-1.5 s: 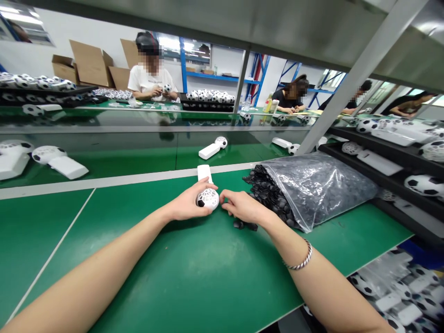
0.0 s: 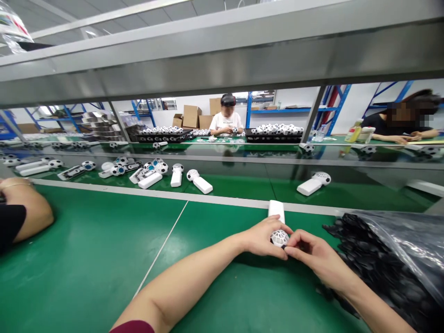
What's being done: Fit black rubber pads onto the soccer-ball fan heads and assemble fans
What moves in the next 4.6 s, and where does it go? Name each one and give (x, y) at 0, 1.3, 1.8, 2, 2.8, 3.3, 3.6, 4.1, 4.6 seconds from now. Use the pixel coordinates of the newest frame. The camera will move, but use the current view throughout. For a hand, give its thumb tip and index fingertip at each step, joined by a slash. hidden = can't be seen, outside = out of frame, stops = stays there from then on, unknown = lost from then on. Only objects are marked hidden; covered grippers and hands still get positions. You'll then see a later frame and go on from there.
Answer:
soccer-ball fan with white handle: (279, 231) (287, 231) (279, 230) (280, 233) (285, 233) (289, 232) (293, 236) (294, 234) (287, 234)
left hand: (289, 262)/(295, 236) (289, 256)/(295, 234) (290, 258)/(294, 234) (294, 266)/(294, 235) (290, 260)/(289, 228) (281, 251)/(288, 229) (278, 250)/(288, 231) (283, 249)/(288, 234) (283, 251)/(287, 232)
right hand: (286, 247)/(292, 252) (289, 245)/(294, 244) (287, 244)/(295, 249) unknown

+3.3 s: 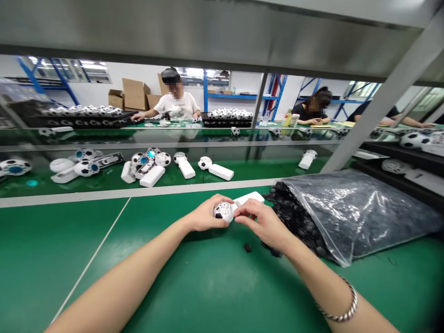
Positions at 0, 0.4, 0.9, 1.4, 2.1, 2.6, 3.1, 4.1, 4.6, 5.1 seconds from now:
soccer-ball fan with white handle: (230, 208) (232, 211) (233, 209) (230, 210) (133, 164) (198, 165) stops
soccer-ball fan with white handle: (96, 165) (96, 165) (96, 165) (96, 165) (96, 165) (96, 165) (139, 148) (132, 136) (149, 209) (151, 225)
left hand: (228, 225)/(234, 205) (226, 225)/(234, 207) (230, 224)/(235, 209) (231, 225)/(233, 208) (170, 178)/(162, 168) (168, 177)/(162, 170) (171, 175)/(169, 160) (176, 173)/(167, 157) (225, 223)/(217, 198) (230, 226)/(223, 200)
right hand: (237, 218)/(235, 218) (238, 218)/(235, 219) (234, 219)/(235, 220) (234, 216)/(240, 218) (234, 223)/(238, 229) unknown

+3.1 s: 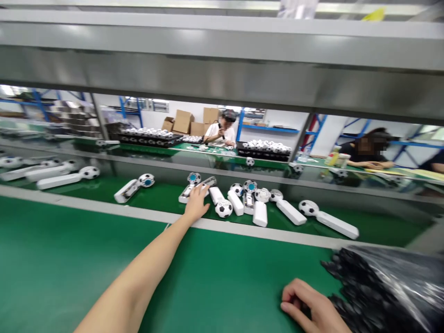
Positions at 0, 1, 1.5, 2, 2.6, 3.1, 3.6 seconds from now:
soccer-ball fan with white handle: (204, 186) hidden (262, 323) outside outside hidden outside
black pentagon rubber pad: hidden hidden hidden hidden (303, 291) (298, 284) (281, 300)
left hand: (207, 204)/(208, 187) (227, 213)/(217, 192) (275, 297)/(262, 251) (286, 308)/(269, 255) (293, 322)/(271, 263) (281, 313)/(276, 262) (286, 315)/(278, 259)
right hand: (284, 304)/(286, 309) (286, 314)/(284, 305) outside unknown

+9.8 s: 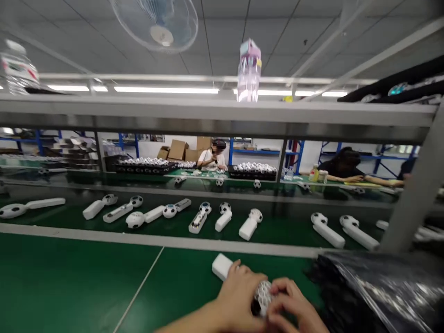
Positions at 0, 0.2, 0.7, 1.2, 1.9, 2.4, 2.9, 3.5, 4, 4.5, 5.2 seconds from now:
soccer-ball fan with open handle: (175, 208) (175, 208) (175, 208) (175, 208) (211, 209) (106, 256) (80, 272) stops
soccer-ball fan with white handle: (144, 217) (144, 217) (144, 217) (144, 217) (144, 217) (144, 217) (144, 217) (177, 238) (120, 256) (111, 265) (111, 265)
soccer-ball fan with open handle: (123, 209) (123, 209) (123, 209) (123, 209) (123, 209) (123, 209) (123, 209) (123, 209) (123, 209) (206, 210) (157, 255)
black pentagon rubber pad: hidden (271, 307) (268, 311) (272, 301) (274, 294) (272, 299) stops
left hand: (277, 332)/(270, 282) (279, 331)/(268, 279) (279, 329)/(269, 278) (250, 276)/(243, 234) (207, 219)/(208, 209) (98, 278)/(107, 258) (184, 243)/(181, 223) (173, 258)/(181, 243) (134, 269)/(136, 248) (205, 223)/(198, 209) (140, 283)/(149, 260)
right hand: (270, 310)/(271, 316) (272, 301)/(275, 309) (270, 307)/(275, 316) (274, 296)/(277, 307) (279, 296)/(279, 300) (276, 296)/(277, 305) (276, 302)/(277, 304) (278, 305)/(279, 302) (277, 298)/(279, 303) (280, 291)/(280, 301) (278, 301)/(279, 300)

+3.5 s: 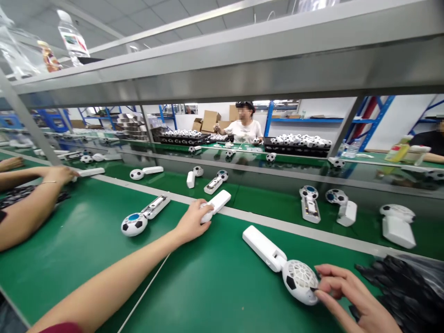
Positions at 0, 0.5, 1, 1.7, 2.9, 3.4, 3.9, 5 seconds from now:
soccer-ball fan with white handle: (212, 207) (166, 211) stops
soccer-ball fan with open handle: (216, 181) (216, 181) (243, 184) (195, 219) (181, 223) stops
soccer-ball fan with white handle: (145, 172) (145, 172) (145, 172) (145, 172) (182, 178) (192, 177) (181, 180) (203, 235)
black pentagon rubber pad: (314, 290) (314, 289) (318, 288) (316, 289) (321, 285) (322, 285) (322, 286) (315, 296)
left hand: (208, 221)/(215, 210) (178, 223)/(178, 207) (238, 196)/(231, 182) (183, 234)/(189, 219) (179, 185)/(174, 173) (188, 174)/(189, 179) (178, 175)/(177, 178) (317, 310)/(305, 261)
right hand: (319, 296)/(320, 292) (322, 292)/(323, 296) (329, 287)/(326, 296) (323, 295)/(322, 293) (326, 291)/(328, 289) unknown

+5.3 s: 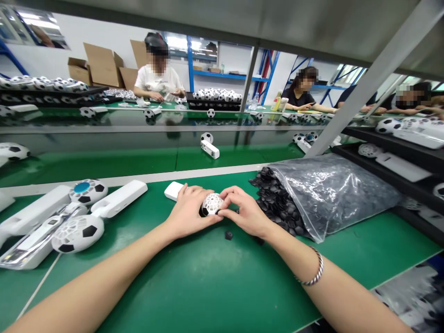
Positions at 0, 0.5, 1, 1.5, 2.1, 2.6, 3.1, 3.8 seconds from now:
soccer-ball fan with white handle: (205, 202) (206, 201) (204, 200) (206, 200) (209, 203) (209, 202) (210, 201) (210, 194)
black pentagon rubber pad: hidden hidden (224, 203) (225, 202) (223, 208) (217, 215) (216, 214) hidden
left hand: (221, 218)/(215, 195) (222, 216)/(217, 196) (216, 215)/(216, 193) (208, 221)/(218, 197) (206, 225)/(221, 201) (217, 223)/(222, 202) (216, 220)/(221, 203) (209, 214)/(214, 192)
right hand: (221, 212)/(223, 212) (218, 210)/(217, 196) (224, 206)/(221, 203) (227, 203)/(224, 202) (227, 208)/(223, 210) (219, 215)/(221, 216) (217, 213)/(223, 204) (236, 194)/(227, 192)

